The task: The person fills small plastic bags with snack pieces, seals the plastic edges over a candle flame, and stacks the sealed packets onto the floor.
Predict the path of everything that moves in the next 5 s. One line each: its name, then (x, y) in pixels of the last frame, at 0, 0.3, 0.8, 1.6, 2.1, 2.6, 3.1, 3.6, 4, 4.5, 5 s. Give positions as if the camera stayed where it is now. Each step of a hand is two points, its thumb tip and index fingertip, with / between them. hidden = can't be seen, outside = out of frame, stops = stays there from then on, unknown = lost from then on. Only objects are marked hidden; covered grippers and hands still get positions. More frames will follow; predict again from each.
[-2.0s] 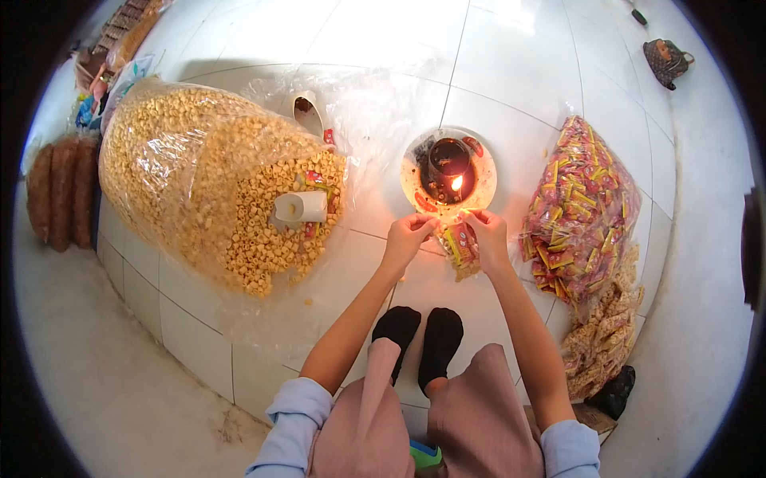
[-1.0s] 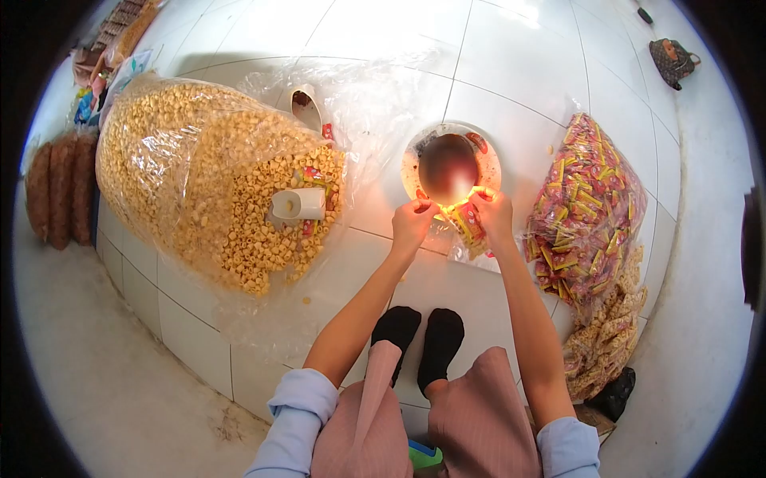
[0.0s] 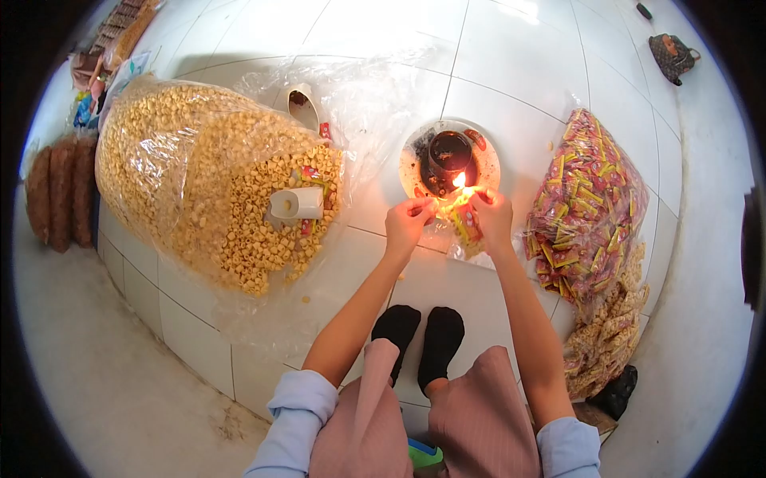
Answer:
clear snack packet with red-yellow sachet inside: (462, 223) (458, 246) (454, 243) (459, 234) (458, 228) (457, 219) (469, 218) (470, 218) (455, 244) outside outside
left hand: (431, 203)/(433, 202) (441, 245)/(443, 237) (440, 244)/(440, 236) (442, 207)/(444, 205) (434, 202)/(438, 204) (432, 195)/(436, 197) (450, 194)/(452, 195) (450, 194)/(453, 196) (430, 206)/(432, 206) outside/(603, 443) unknown
right hand: (470, 196)/(469, 194) (468, 242)/(472, 232) (469, 240)/(469, 226) (474, 205)/(472, 205) (473, 197)/(469, 196) (469, 190)/(466, 188) (486, 189)/(483, 188) (487, 188)/(484, 188) (469, 211)/(470, 210) (608, 463)/(614, 450) unknown

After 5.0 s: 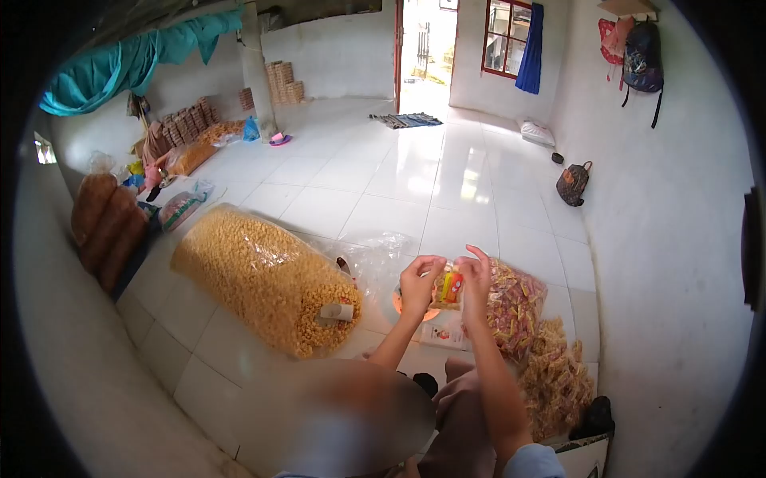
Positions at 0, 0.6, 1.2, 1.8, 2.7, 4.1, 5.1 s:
clear snack packet with red-yellow sachet inside: (446, 286) (455, 293) (578, 328) (562, 369) hidden hidden hidden
small clear plastic bag: hidden hidden hidden hidden (443, 325) (431, 324) (420, 286)
left hand: (444, 262)/(442, 262) (450, 264)/(451, 268) (580, 303)/(578, 302) (563, 361)/(565, 357) (406, 341)/(407, 341) (415, 326)/(413, 328) (411, 265)/(420, 268)
right hand: (463, 257)/(463, 254) (473, 269)/(466, 270) (587, 324)/(589, 319) (563, 372)/(569, 373) (443, 338)/(442, 335) (436, 334)/(431, 326) (445, 277)/(428, 289)

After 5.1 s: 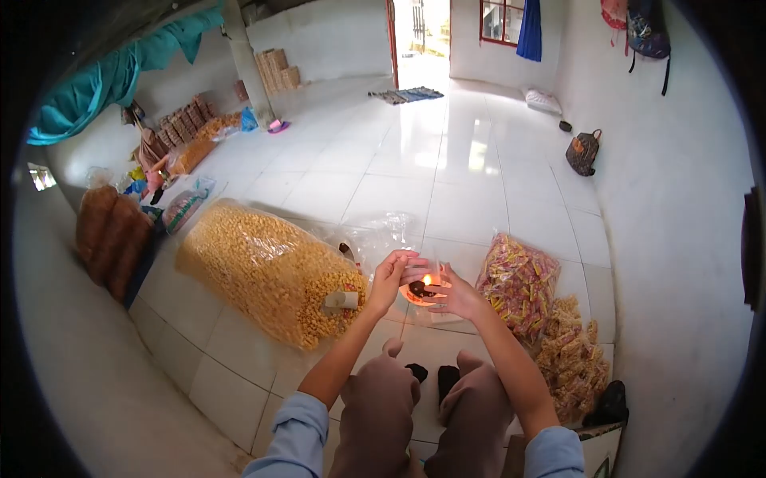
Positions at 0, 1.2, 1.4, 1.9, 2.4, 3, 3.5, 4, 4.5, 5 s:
small clear plastic bag: (419, 275) (435, 285) (432, 292) (430, 298) (425, 295) (419, 289) (419, 288) (401, 290) (306, 306) (308, 327)
left hand: (405, 255)/(416, 257) (426, 290)/(421, 287) (423, 297)/(417, 292) (421, 305)/(416, 298) (419, 298)/(412, 290) (404, 291)/(399, 292) (404, 295)/(394, 251) (391, 292)/(388, 283) (318, 306)/(313, 306) (316, 325)/(312, 328)
right hand: (445, 264)/(429, 276) (452, 285)/(441, 281) (448, 290)/(439, 290) (441, 297)/(430, 297) (430, 296)/(424, 289) (451, 283)/(444, 287) (444, 281)/(439, 281) (403, 284)/(399, 284) (357, 298)/(356, 290) (354, 297)/(342, 283)

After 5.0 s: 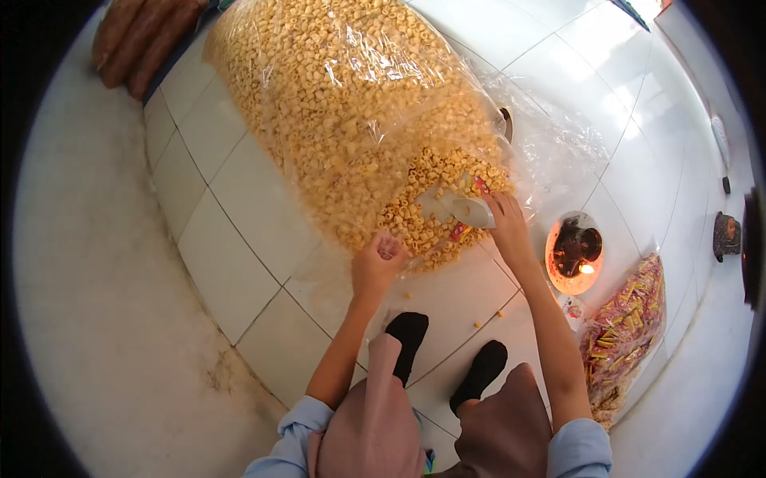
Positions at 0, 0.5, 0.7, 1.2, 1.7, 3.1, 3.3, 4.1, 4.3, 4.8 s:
small clear plastic bag: (388, 249) (394, 252) (393, 254) (397, 251) (449, 199) (431, 196) (427, 198) (467, 187) (484, 199) (600, 287)
white plastic scoop: (468, 210) (463, 222) (436, 227) (444, 212) (511, 172) (486, 156) (463, 202) (473, 221) stops
left hand: (404, 247)/(393, 245) (409, 252)/(399, 250) (408, 255)/(396, 252) (420, 251)/(409, 242) (467, 204)/(448, 175) (453, 208)/(431, 182) (452, 213)/(429, 181) (477, 215)/(472, 174) (489, 225)/(487, 180) (588, 289)/(597, 256)
right hand: (489, 225)/(487, 195) (477, 241)/(471, 206) (447, 245)/(443, 211) (462, 235)/(461, 191) (546, 200)/(526, 142) (513, 177)/(501, 137) (474, 217)/(475, 188) (512, 200)/(510, 193) (535, 207)/(537, 200) (645, 313)/(656, 288)

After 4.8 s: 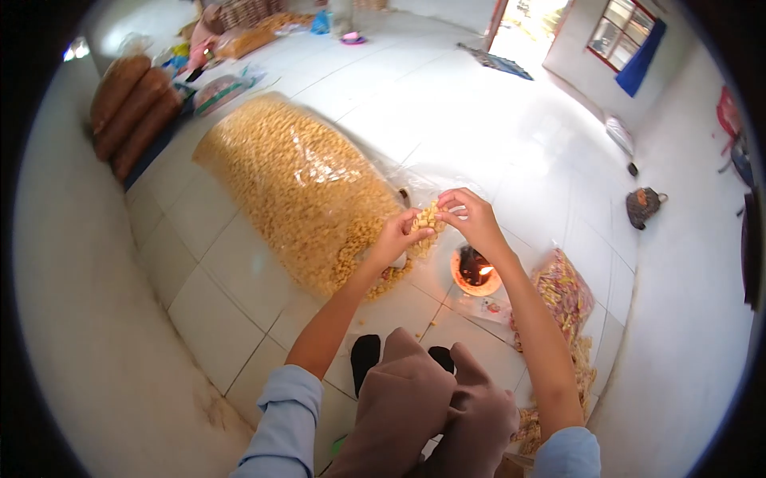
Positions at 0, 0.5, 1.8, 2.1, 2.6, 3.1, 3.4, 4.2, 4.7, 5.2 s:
small clear plastic bag: (426, 222) (579, 287) (543, 320) (585, 309) (580, 304) (575, 304) (564, 307) (556, 310) (561, 310) (566, 305)
red-yellow seasoning sachet: hidden hidden (585, 310) (628, 301) (602, 296) (598, 296) (582, 299) (579, 298) (580, 298) hidden
left hand: (430, 232)/(430, 219) (578, 303)/(580, 276) (545, 332)/(545, 313) (585, 327)/(586, 304) (572, 321)/(577, 289) (567, 318)/(575, 292) (563, 320)/(571, 295) (562, 317)/(566, 292) (567, 317)/(570, 291) (548, 321)/(557, 300)
right hand: (438, 214)/(442, 207) (603, 270)/(604, 268) (585, 311)/(587, 307) (635, 304)/(638, 296) (609, 296)/(612, 291) (605, 301)/(608, 296) (587, 303)/(584, 300) (577, 303)/(584, 299) (583, 299)/(589, 297) (598, 294)/(603, 295)

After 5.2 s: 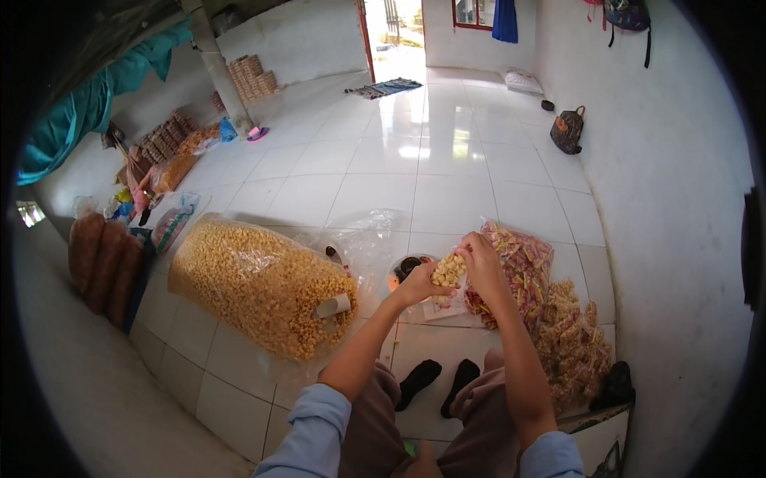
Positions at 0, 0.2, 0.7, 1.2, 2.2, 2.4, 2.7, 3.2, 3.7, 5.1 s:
small clear plastic bag: (449, 272) (451, 271) (451, 277) (434, 278) (323, 294) (313, 289) (300, 286) (306, 328) (304, 333) (307, 312)
left hand: (451, 293)/(452, 272) (458, 291)/(457, 271) (463, 286)/(463, 267) (445, 284)/(443, 265) (317, 278)/(316, 264) (322, 292)/(315, 275) (313, 293)/(303, 277) (315, 325)/(302, 323) (314, 330)/(301, 327) (316, 310)/(306, 308)
right hand: (460, 248)/(468, 245) (461, 248)/(468, 246) (458, 253)/(460, 246) (442, 256)/(446, 247) (318, 270)/(320, 267) (308, 267)/(310, 260) (297, 273)/(299, 266) (337, 308)/(330, 294) (335, 312)/(322, 300) (310, 311)/(302, 294)

